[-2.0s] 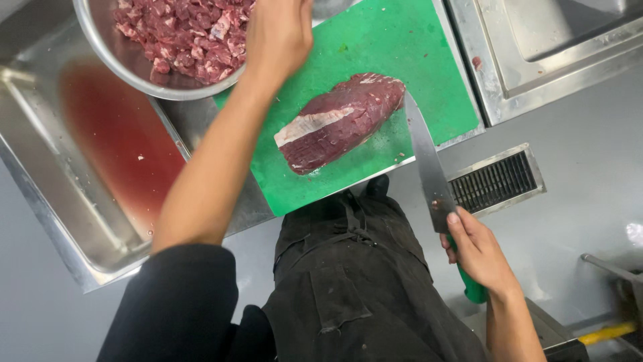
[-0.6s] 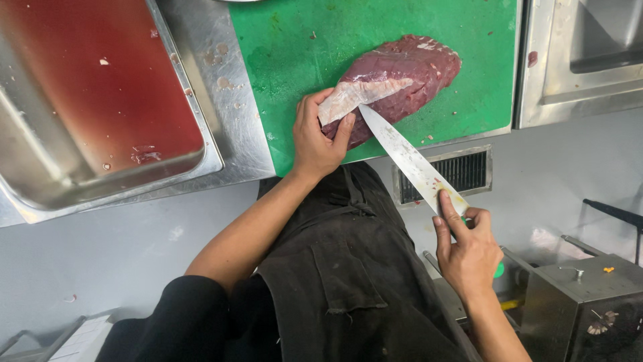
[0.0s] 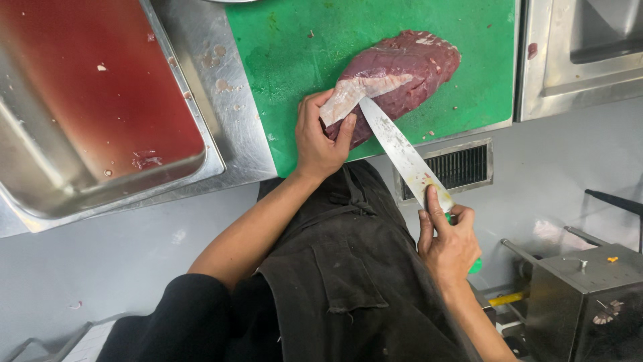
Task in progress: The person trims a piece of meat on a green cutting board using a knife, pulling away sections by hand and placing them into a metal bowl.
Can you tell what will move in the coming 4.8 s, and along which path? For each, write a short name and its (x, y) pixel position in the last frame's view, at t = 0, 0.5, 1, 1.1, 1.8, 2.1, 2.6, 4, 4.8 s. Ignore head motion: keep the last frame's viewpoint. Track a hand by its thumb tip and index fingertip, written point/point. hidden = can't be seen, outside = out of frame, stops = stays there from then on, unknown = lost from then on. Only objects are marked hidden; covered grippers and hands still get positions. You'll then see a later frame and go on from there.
green-handled chef's knife: (422, 181) (422, 191) (417, 180) (419, 182) (430, 200) (427, 197) (420, 183) (416, 167) (471, 108)
wide strip of white sinew: (341, 102) (340, 106) (343, 103) (344, 104) (345, 108) (343, 106) (349, 107) (349, 101) (353, 106)
right hand: (422, 213)/(431, 190) (426, 225)/(433, 200) (417, 213)/(426, 188) (418, 213)/(426, 188) (430, 231)/(437, 206) (429, 230)/(437, 204) (420, 214)/(429, 191) (413, 196)/(425, 174) (457, 160)/(482, 127)

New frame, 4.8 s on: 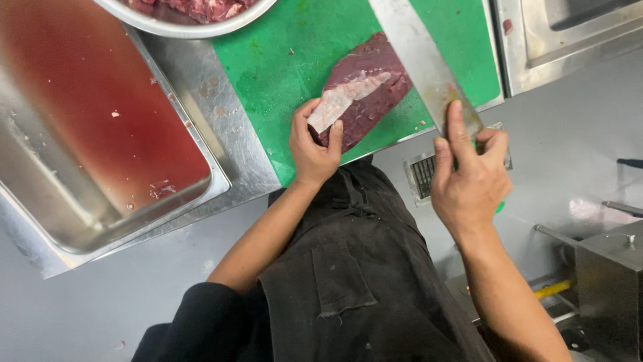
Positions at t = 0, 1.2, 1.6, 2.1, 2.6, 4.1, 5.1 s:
green-handled chef's knife: (442, 93) (426, 159) (418, 162) (414, 150) (418, 147) (398, 148) (389, 165)
large piece of raw red meat: (366, 93) (386, 78) (388, 77) (383, 72) stops
wide strip of white sinew: (329, 109) (335, 97) (338, 95) (334, 91) (334, 91) (336, 87) (340, 81)
left hand: (340, 122)/(317, 99) (340, 90)/(350, 81) (337, 76)/(350, 74) (346, 71)/(348, 69) (345, 71)/(350, 69) (347, 67)/(352, 65) (355, 61)/(353, 58)
right hand: (440, 145)/(455, 110) (438, 183)/(437, 196) (432, 181)/(434, 196) (429, 167)/(423, 177) (427, 158)/(427, 173) (406, 160)/(403, 174) (396, 175)/(391, 188)

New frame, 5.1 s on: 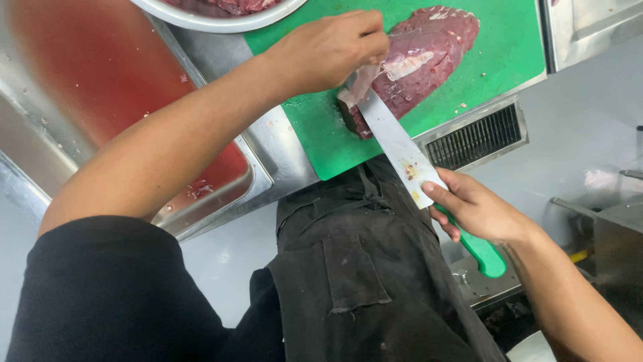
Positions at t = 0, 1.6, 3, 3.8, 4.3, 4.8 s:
green-handled chef's knife: (414, 171) (463, 161) (445, 149) (444, 137) (441, 114) (600, 67)
large piece of raw red meat: (411, 69) (375, 78) (389, 63) stops
right hand: (422, 182)/(415, 195) (488, 210)/(488, 175) (449, 183)/(459, 155) (451, 172)/(458, 140) (447, 150)/(454, 118) (569, 123)/(594, 93)

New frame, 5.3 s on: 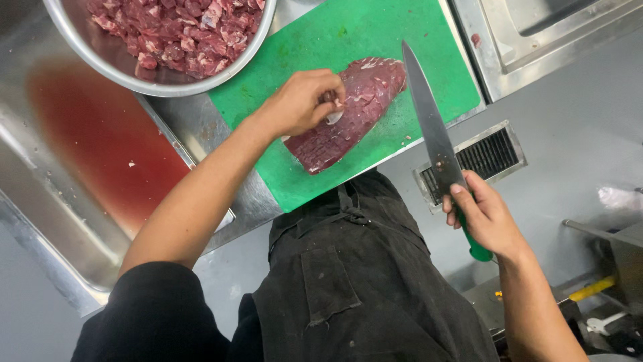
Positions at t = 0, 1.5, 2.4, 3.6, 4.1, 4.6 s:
green-handled chef's knife: (442, 156) (384, 161) (377, 178) (416, 146) (409, 129) (412, 121)
large piece of raw red meat: (347, 114) (342, 114) (342, 109) (339, 107) (334, 102) (333, 105)
short strip of white sinew: (335, 113) (334, 106) (331, 99) (315, 88) (310, 81) (309, 71)
left hand: (337, 108)/(339, 100) (343, 95)/(350, 90) (338, 84)/(345, 78) (325, 83)/(319, 70) (324, 80)/(320, 68) (323, 74)/(318, 63)
right hand: (453, 187)/(444, 177) (395, 176)/(387, 181) (382, 191)/(373, 195) (425, 171)/(424, 136) (415, 151)/(414, 119) (422, 143)/(420, 112)

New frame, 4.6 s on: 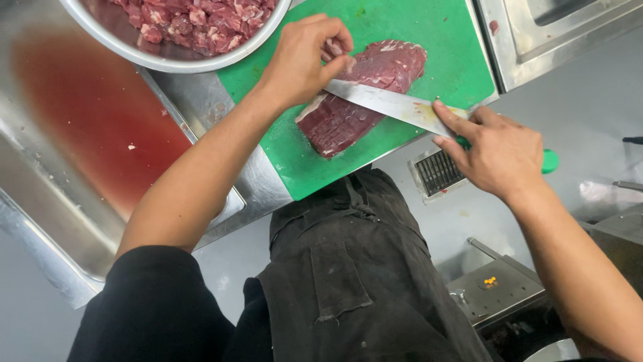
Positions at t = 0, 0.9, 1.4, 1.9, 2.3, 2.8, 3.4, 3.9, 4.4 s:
green-handled chef's knife: (434, 118) (461, 142) (453, 120) (489, 128) (485, 164) (428, 166) (419, 183) (423, 184) (412, 178)
large piece of raw red meat: (362, 97) (369, 102) (371, 103) (377, 106) (377, 106) (366, 113) (345, 115) stops
short strip of white sinew: (337, 58) (347, 83) (351, 79) hidden hidden hidden hidden hidden hidden
narrow strip of white sinew: (309, 109) (309, 109) (309, 109) (309, 109) (313, 122) (318, 139) (296, 141) stops
left hand: (346, 62)/(343, 50) (347, 86)/(346, 83) (346, 78)/(345, 77) outside (350, 85)/(328, 61) (335, 142)/(319, 131) (319, 143)/(308, 137) stops
right hand: (443, 141)/(443, 109) (472, 168)/(475, 133) (455, 143)/(457, 108) (501, 170)/(515, 143) (489, 196)/(476, 194) (451, 198)/(453, 168) (436, 210)/(436, 180) (439, 211)/(440, 182) (428, 207)/(430, 180)

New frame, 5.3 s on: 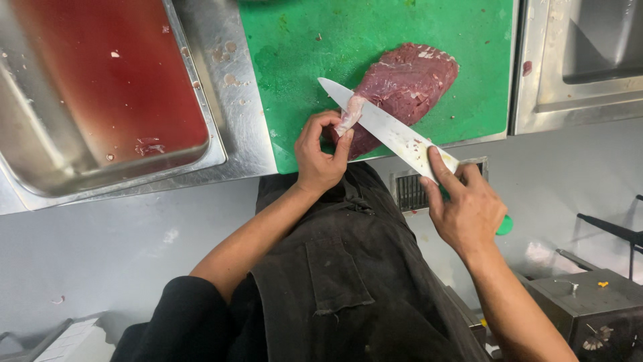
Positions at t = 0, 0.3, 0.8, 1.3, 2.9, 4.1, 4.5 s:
green-handled chef's knife: (414, 152) (467, 130) (454, 144) (435, 172) (389, 136) (466, 188) (485, 215)
narrow strip of white sinew: (350, 115) (349, 110) (347, 93) (345, 95) (344, 88) hidden hidden
left hand: (348, 130)/(337, 120) (345, 124)/(333, 115) (351, 99)/(341, 94) (352, 97)/(353, 86) (349, 92)/(350, 80) (416, 16)/outside (397, 135)/(383, 47)
right hand: (424, 181)/(432, 151) (486, 161)/(502, 130) (464, 185)/(463, 163) (448, 180)/(438, 191) (392, 143)/(387, 153) (474, 211)/(458, 213) (483, 232)/(471, 231)

